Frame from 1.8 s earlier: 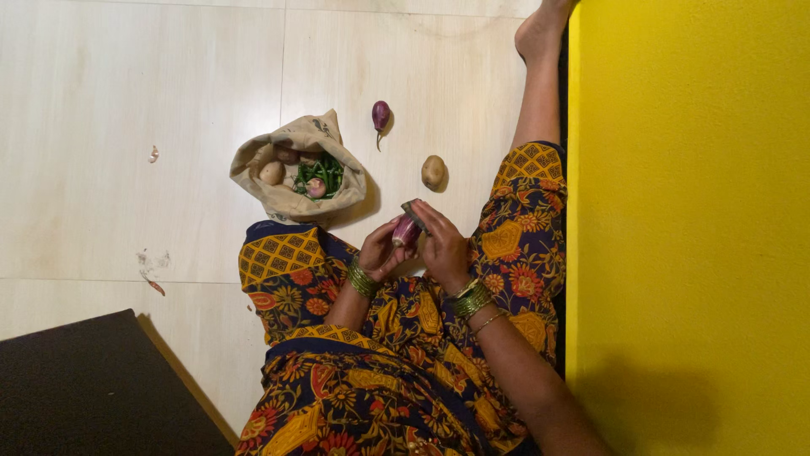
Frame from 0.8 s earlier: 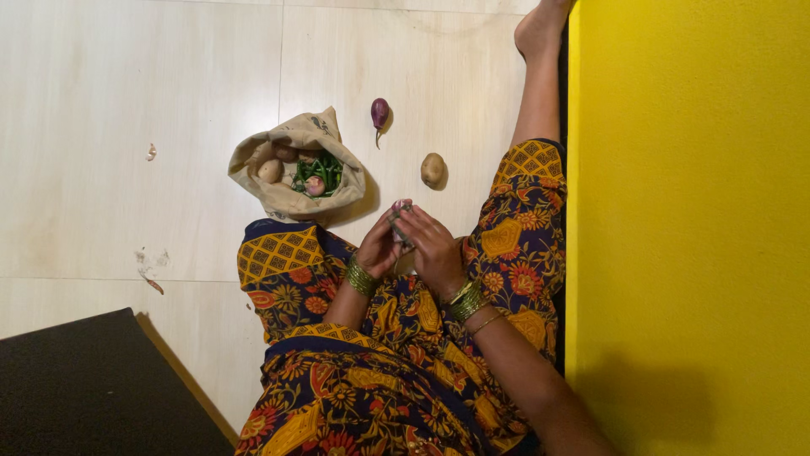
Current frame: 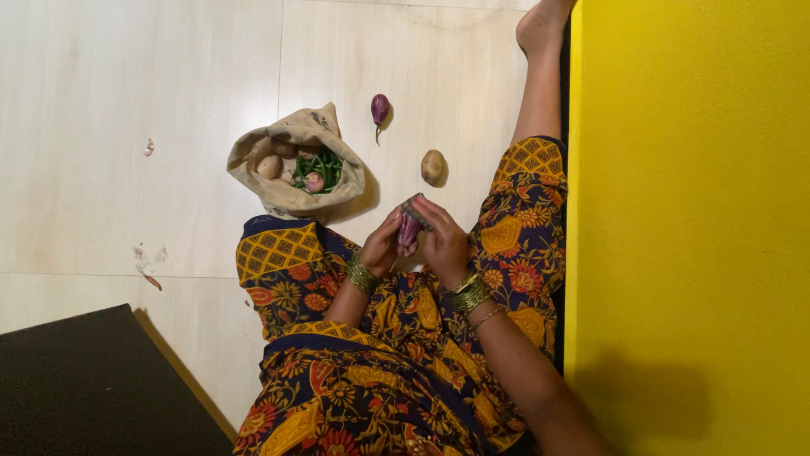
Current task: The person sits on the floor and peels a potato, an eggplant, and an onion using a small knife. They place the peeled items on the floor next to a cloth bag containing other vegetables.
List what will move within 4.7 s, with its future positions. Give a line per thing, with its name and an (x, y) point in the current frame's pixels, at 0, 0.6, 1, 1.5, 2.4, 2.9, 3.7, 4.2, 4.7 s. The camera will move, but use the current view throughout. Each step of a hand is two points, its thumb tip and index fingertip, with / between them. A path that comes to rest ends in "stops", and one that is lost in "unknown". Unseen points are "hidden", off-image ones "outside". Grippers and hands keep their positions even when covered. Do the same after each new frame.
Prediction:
striped purple eggplant: (408, 229) (408, 227) (411, 218) (411, 219) (395, 219) (397, 219) (396, 217) (403, 224) (400, 162)
small folded grey checked cloth: (415, 212) (413, 217) (421, 212) (421, 210) (401, 221) (413, 214) (415, 217) (412, 213) (436, 198)
left hand: (397, 214)/(414, 200) (403, 217)/(409, 199) (418, 231)/(413, 202) (418, 231)/(411, 202) (382, 207)/(401, 195) (385, 211)/(405, 200) (383, 210)/(401, 196) (391, 209)/(407, 195) (413, 166)/(394, 148)
right hand: (434, 226)/(415, 201) (432, 228)/(413, 204) (434, 225)/(419, 200) (435, 224)/(418, 196) (422, 233)/(398, 210) (432, 230)/(412, 199) (430, 231)/(412, 201) (430, 225)/(414, 200) (447, 214)/(436, 187)

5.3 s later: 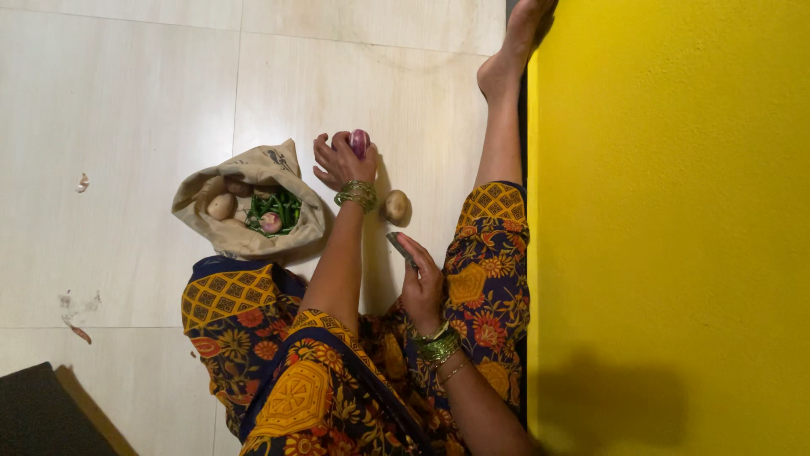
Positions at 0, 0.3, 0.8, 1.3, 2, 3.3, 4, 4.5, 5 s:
striped purple eggplant: (359, 143) (361, 144) (370, 160) stops
small folded grey checked cloth: (401, 248) (400, 250) (399, 249) (400, 253) (359, 266) (367, 279) (373, 284) (402, 280) (396, 261)
small pinkish onion: (271, 222) (271, 222) (273, 224) (275, 226) (357, 270) (361, 285) (367, 285) (392, 290) (388, 286)
left hand: (372, 150)/(345, 137) (380, 156)/(347, 130) (275, 201)/(266, 193) (281, 231)/(266, 216) (366, 276)/(353, 251) (372, 281)/(365, 243) (378, 285)/(369, 254) (406, 286)/(394, 252) (401, 281)/(384, 251)
right hand: (411, 261)/(401, 234) (407, 259)/(399, 236) (403, 259)/(397, 238) (403, 261)/(397, 240) (385, 283)/(360, 261) (386, 287)/(363, 266) (390, 291)/(367, 266) (409, 295)/(397, 269) (473, 271)/(492, 241)

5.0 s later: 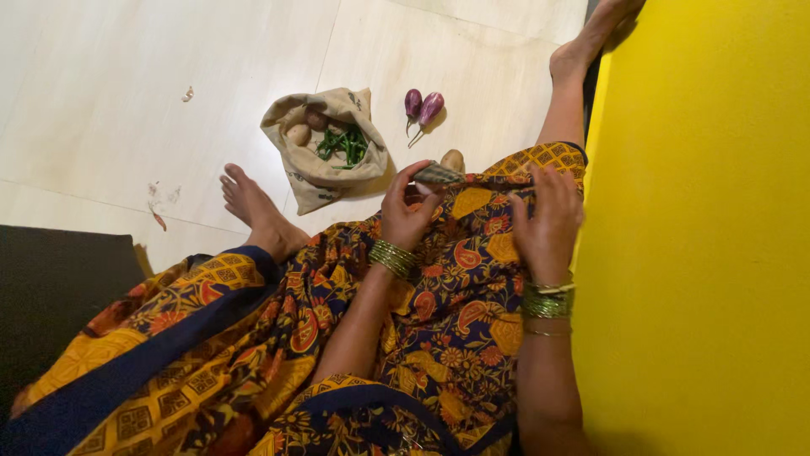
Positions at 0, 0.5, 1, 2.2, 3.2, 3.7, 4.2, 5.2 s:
small folded grey checked cloth: (437, 175) (418, 158) (424, 152) (380, 174) (335, 193) (331, 187) (426, 175) (447, 180)
small pinkish onion: (427, 189) (410, 172) (412, 167) (372, 189) (342, 204) (333, 199) (415, 184) (438, 185)
beige cloth bag of vegetables: (325, 146) (325, 146) (325, 146) (325, 146) (325, 146) (336, 126) stops
left hand: (438, 196)/(428, 162) (423, 179)/(406, 146) (425, 175)/(411, 139) (385, 194)/(367, 167) (350, 200)/(331, 186) (342, 196)/(320, 181) (423, 193)/(409, 160) (446, 196)/(440, 167)
right hand: (510, 196)/(534, 168) (656, 249)/(654, 243) (685, 271)/(678, 262) (408, 262)/(414, 248) (388, 210)/(389, 211) (403, 154)/(398, 162) (429, 176)/(421, 155) (457, 191)/(447, 167)

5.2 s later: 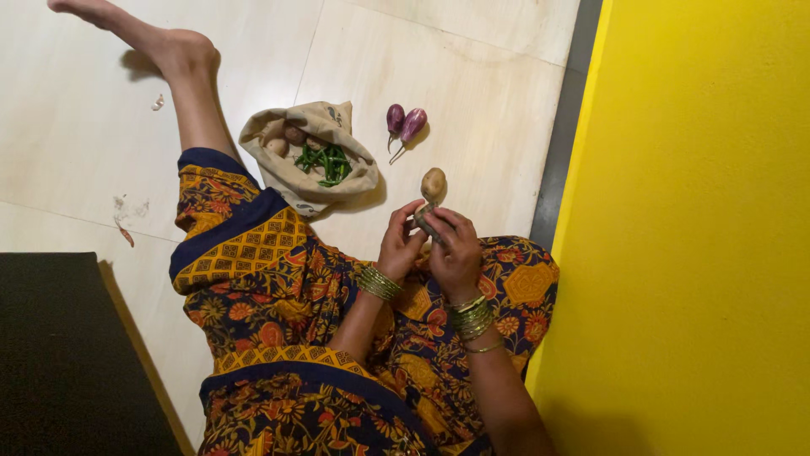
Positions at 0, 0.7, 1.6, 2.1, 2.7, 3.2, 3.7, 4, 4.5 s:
small folded grey checked cloth: (429, 224) (418, 211) (431, 213) (427, 212) (432, 213) (442, 212) (421, 217) (399, 215) (397, 216)
small pinkish onion: (420, 219) (410, 208) (414, 210) (413, 213) (423, 221) (432, 218) (414, 225) (407, 223) (396, 221)
left hand: (428, 230)/(422, 200) (415, 217)/(408, 195) (404, 216)/(409, 200) (404, 217)/(410, 202) (423, 237)/(409, 203) (294, 256)/(277, 250) (417, 239)/(410, 210) (405, 229)/(399, 210) (408, 227)/(394, 203)
right hand: (439, 234)/(429, 212) (437, 237)/(419, 207) (431, 221)/(426, 193) (431, 223)/(425, 194) (426, 220)/(426, 201) (436, 214)/(436, 198) (417, 221)/(415, 204) (405, 228)/(404, 208) (408, 227)/(404, 209)

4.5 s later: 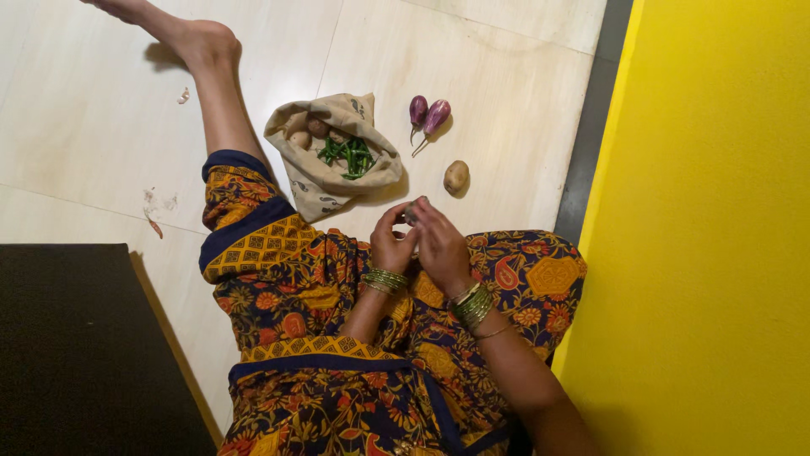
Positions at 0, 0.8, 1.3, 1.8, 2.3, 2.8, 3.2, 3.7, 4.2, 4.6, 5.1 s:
small folded grey checked cloth: (411, 214) (423, 212) (420, 209) (420, 210) (414, 220) (414, 216) (432, 208) (426, 217) (422, 224) stops
left hand: (421, 226)/(408, 201) (414, 225)/(406, 205) (405, 222)/(403, 213) (399, 216)/(410, 209) (398, 218)/(402, 207) (398, 216)/(400, 199) (416, 224)/(406, 199) (422, 233)/(415, 204) stops
right hand: (422, 225)/(418, 207) (428, 211)/(418, 196) (423, 214)/(415, 199) (426, 220)/(418, 204) (430, 231)/(413, 213) (428, 230)/(417, 205) (438, 218)/(434, 198) (437, 226)/(429, 209) (430, 230)/(421, 213) stops

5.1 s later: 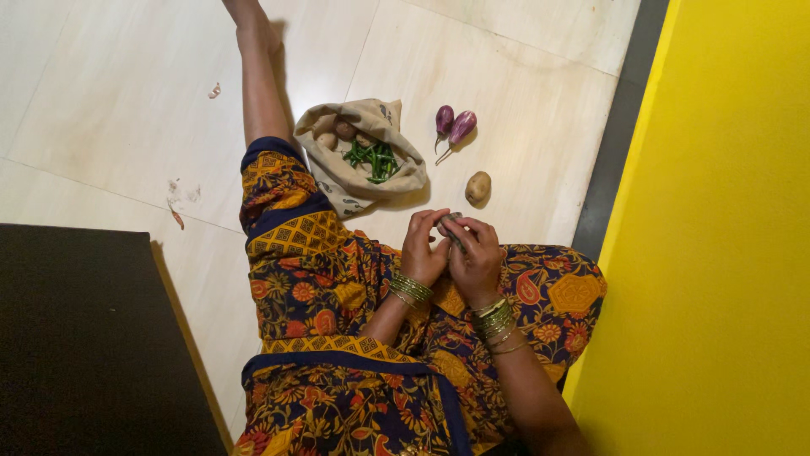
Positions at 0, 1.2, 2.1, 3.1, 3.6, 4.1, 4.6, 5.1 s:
small folded grey checked cloth: (453, 232) (455, 235) (440, 231) (433, 224) (440, 222) (449, 219) (455, 225) (456, 218)
right hand: (458, 237)/(449, 219) (458, 242)/(449, 221) (460, 249)/(443, 217) (454, 247)/(435, 215) (458, 244)/(441, 209) (454, 231)/(448, 201) (456, 232)/(451, 204) (466, 233)/(457, 201)

